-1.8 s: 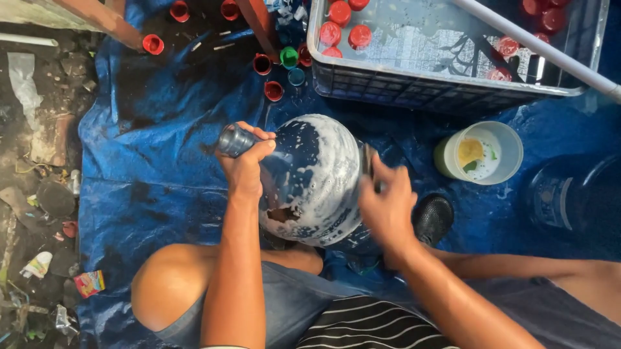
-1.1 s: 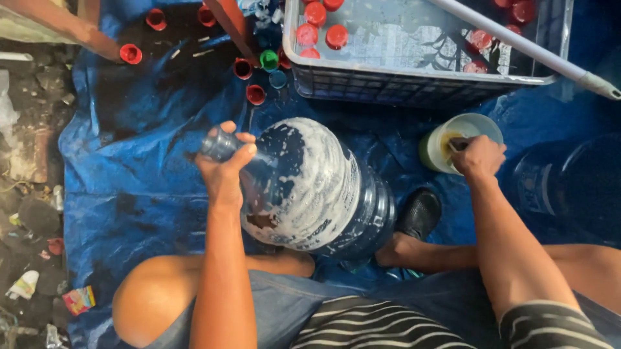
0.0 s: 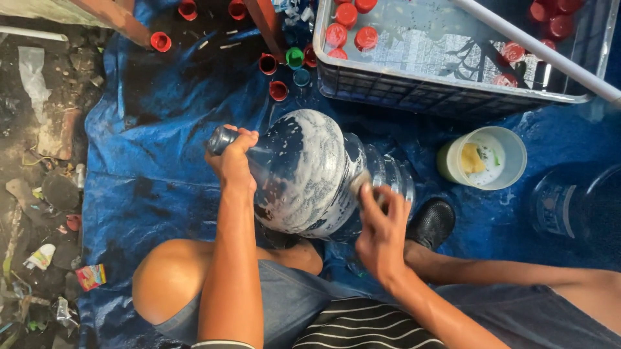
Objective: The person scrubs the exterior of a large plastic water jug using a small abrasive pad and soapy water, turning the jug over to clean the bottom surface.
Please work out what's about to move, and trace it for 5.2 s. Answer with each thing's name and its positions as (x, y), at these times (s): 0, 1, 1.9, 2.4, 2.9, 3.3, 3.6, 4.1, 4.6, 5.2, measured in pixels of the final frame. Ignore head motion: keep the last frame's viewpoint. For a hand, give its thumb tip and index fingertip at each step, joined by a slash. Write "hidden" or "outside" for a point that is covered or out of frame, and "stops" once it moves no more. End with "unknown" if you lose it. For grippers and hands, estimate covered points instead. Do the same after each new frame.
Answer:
large clear plastic water jug: (318, 176) (319, 177) (321, 175) (325, 178) (320, 184) (319, 187) (328, 191) (312, 175) stops
small abrasive scrub pad: (361, 184) (364, 181) (349, 223) (391, 194) (375, 194) (370, 211) (438, 151) (469, 164) (356, 193) (368, 166)
left hand: (260, 137)/(238, 131) (261, 139)/(242, 129) (255, 135)/(232, 132) (257, 138)/(237, 135) (275, 149)/(255, 142) (275, 149)/(259, 145) (284, 162)/(268, 141) (254, 130)/(218, 117) (257, 131)/(224, 134) (267, 136)/(243, 129)
right hand: (369, 211)/(364, 186) (380, 204)/(367, 184) (365, 241)/(351, 226) (409, 218)/(397, 195) (363, 210)/(379, 189) (360, 230)/(372, 205) (437, 170)/(441, 158) (475, 172)/(473, 166) (346, 213)/(365, 185) (362, 186)/(373, 156)

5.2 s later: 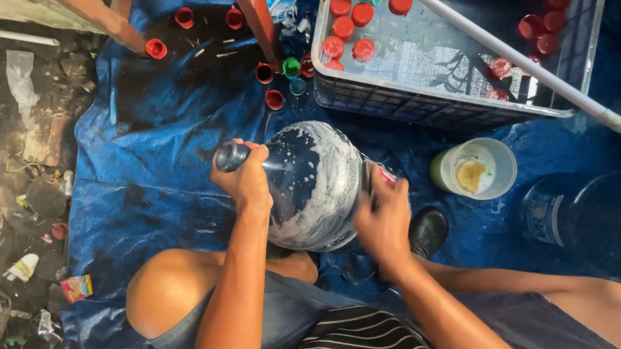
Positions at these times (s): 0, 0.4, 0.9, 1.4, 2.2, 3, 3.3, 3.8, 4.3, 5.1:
small abrasive scrub pad: (368, 178) (377, 191) (360, 210) (362, 219) (348, 232) (366, 182) (370, 191) (377, 189) (472, 168) (384, 195)
left hand: (267, 148)/(243, 141) (259, 147)/(235, 141) (253, 145)/(234, 142) (253, 145)/(234, 143) (258, 143)/(234, 139) (262, 143)/(239, 138) (266, 143)/(242, 137) (268, 144)/(245, 140) (249, 153)/(228, 152) (262, 150)/(244, 144)
right hand: (361, 198)/(372, 169) (375, 215)/(386, 182) (370, 233)/(364, 207) (375, 241)/(369, 219) (363, 263)/(347, 233) (376, 205)/(366, 169) (378, 213)/(372, 178) (385, 210)/(380, 176) (477, 179)/(474, 166) (380, 219)/(384, 188)

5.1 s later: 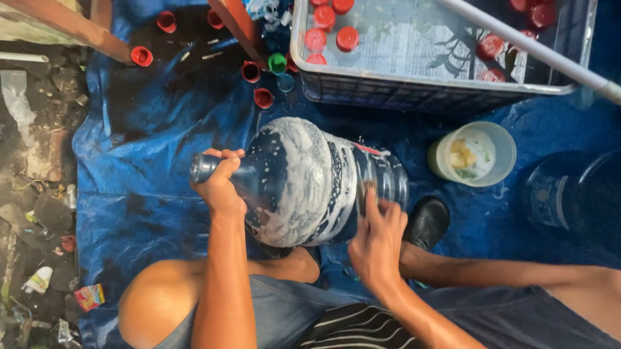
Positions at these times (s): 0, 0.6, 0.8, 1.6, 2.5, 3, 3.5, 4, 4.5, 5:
small abrasive scrub pad: (369, 197) (367, 192) (365, 178) (365, 194) (352, 222) (377, 160) (361, 145) (369, 138) (364, 178) (373, 174)
left hand: (242, 160)/(223, 155) (246, 160)/(226, 151) (245, 158)/(224, 150) (232, 155)/(218, 153) (238, 147)/(203, 159) (253, 152)/(232, 146) (243, 155)/(224, 153) (260, 160)/(238, 147) (229, 166)/(212, 159) (244, 160)/(225, 155)
right hand: (366, 221)/(368, 190) (362, 215)/(372, 186) (363, 196)/(370, 167) (362, 215)/(366, 187) (341, 238)/(352, 212) (375, 180)/(381, 149) (361, 166)/(362, 136) (368, 154)/(364, 130) (361, 200)/(366, 172) (368, 197)/(375, 167)

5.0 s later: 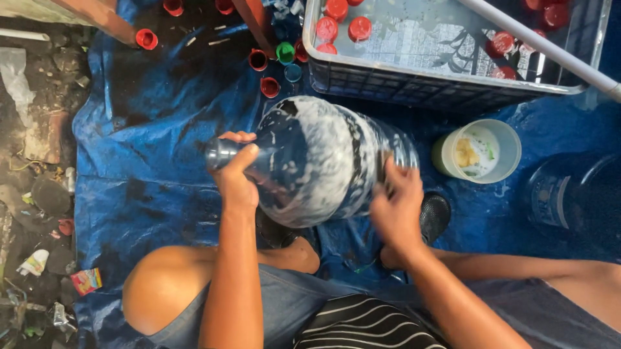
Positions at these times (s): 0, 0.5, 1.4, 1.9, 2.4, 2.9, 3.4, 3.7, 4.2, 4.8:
large clear plastic water jug: (318, 162) (317, 164) (317, 171) (317, 169) (307, 181) (292, 172) (296, 165) (301, 164) stops
small abrasive scrub pad: (384, 169) (363, 204) (356, 200) (347, 203) (481, 158) (450, 155) (367, 193) (363, 196) (353, 192) (371, 171)
left hand: (259, 149)/(240, 142) (246, 159)/(225, 153) (240, 161)/(230, 156) (243, 163)/(233, 159) (221, 166)/(216, 148) (216, 130)/(190, 133) (223, 129)/(202, 136) (223, 125)/(204, 134) (232, 126)/(208, 131) (234, 125)/(199, 136)
right hand: (378, 191)/(387, 161) (354, 221)/(366, 199) (354, 222)/(365, 196) (343, 225)/(347, 199) (467, 169)/(477, 161) (452, 169)/(453, 148) (364, 215)/(367, 191) (365, 218)/(365, 196) (364, 219)/(354, 196) (377, 202)/(370, 170)

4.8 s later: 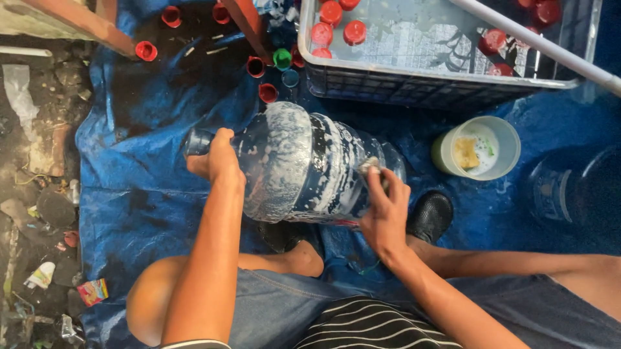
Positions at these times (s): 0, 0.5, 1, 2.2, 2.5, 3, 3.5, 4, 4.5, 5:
large clear plastic water jug: (303, 167) (308, 168) (307, 168) (307, 168) (305, 168) (306, 172) (306, 178) (303, 180) (305, 181) (311, 173)
small abrasive scrub pad: (371, 171) (358, 200) (375, 177) (371, 176) (364, 179) (371, 168) (348, 213) (374, 176) (369, 173) (354, 187)
left hand: (233, 130)/(199, 142) (236, 127)/(196, 146) (240, 127)/(200, 143) (239, 130)/(207, 143) (239, 130)/(200, 149) (241, 130)/(203, 146) (234, 134)/(205, 147) (249, 130)/(218, 135) (251, 134)/(227, 135) (245, 131)/(201, 153)
right hand: (378, 202)/(370, 170) (374, 239)/(358, 203) (384, 212)/(375, 175) (376, 203)/(374, 174) (379, 213)/(360, 177) (382, 202)/(369, 170) (376, 250)/(348, 214) (391, 207)/(373, 176) (382, 209)/(368, 176) (338, 205)/(359, 180)

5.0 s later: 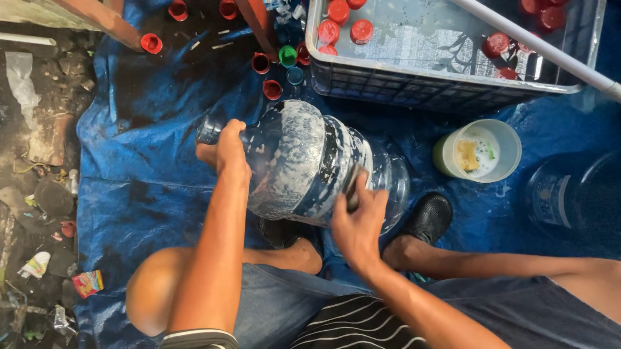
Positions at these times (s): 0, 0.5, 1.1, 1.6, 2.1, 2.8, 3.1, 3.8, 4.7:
small abrasive scrub pad: (354, 181) (367, 138) (471, 145) (451, 145) (369, 169) (371, 175) (369, 182) (354, 213) (370, 160)
left hand: (249, 122)/(204, 143) (266, 128)/(237, 123) (241, 136)/(223, 123) (222, 119)/(192, 129) (235, 123)/(197, 146) (237, 126)/(212, 127) (236, 126)/(210, 127) (237, 126)/(221, 124) (258, 125)/(237, 118)
right hand: (338, 198)/(359, 174) (367, 140)/(367, 140) (461, 154)/(483, 151) (462, 158)/(454, 136) (378, 197)/(371, 169) (382, 199)/(373, 174) (387, 216)/(373, 183) (364, 239)/(355, 212) (362, 180)/(372, 163)

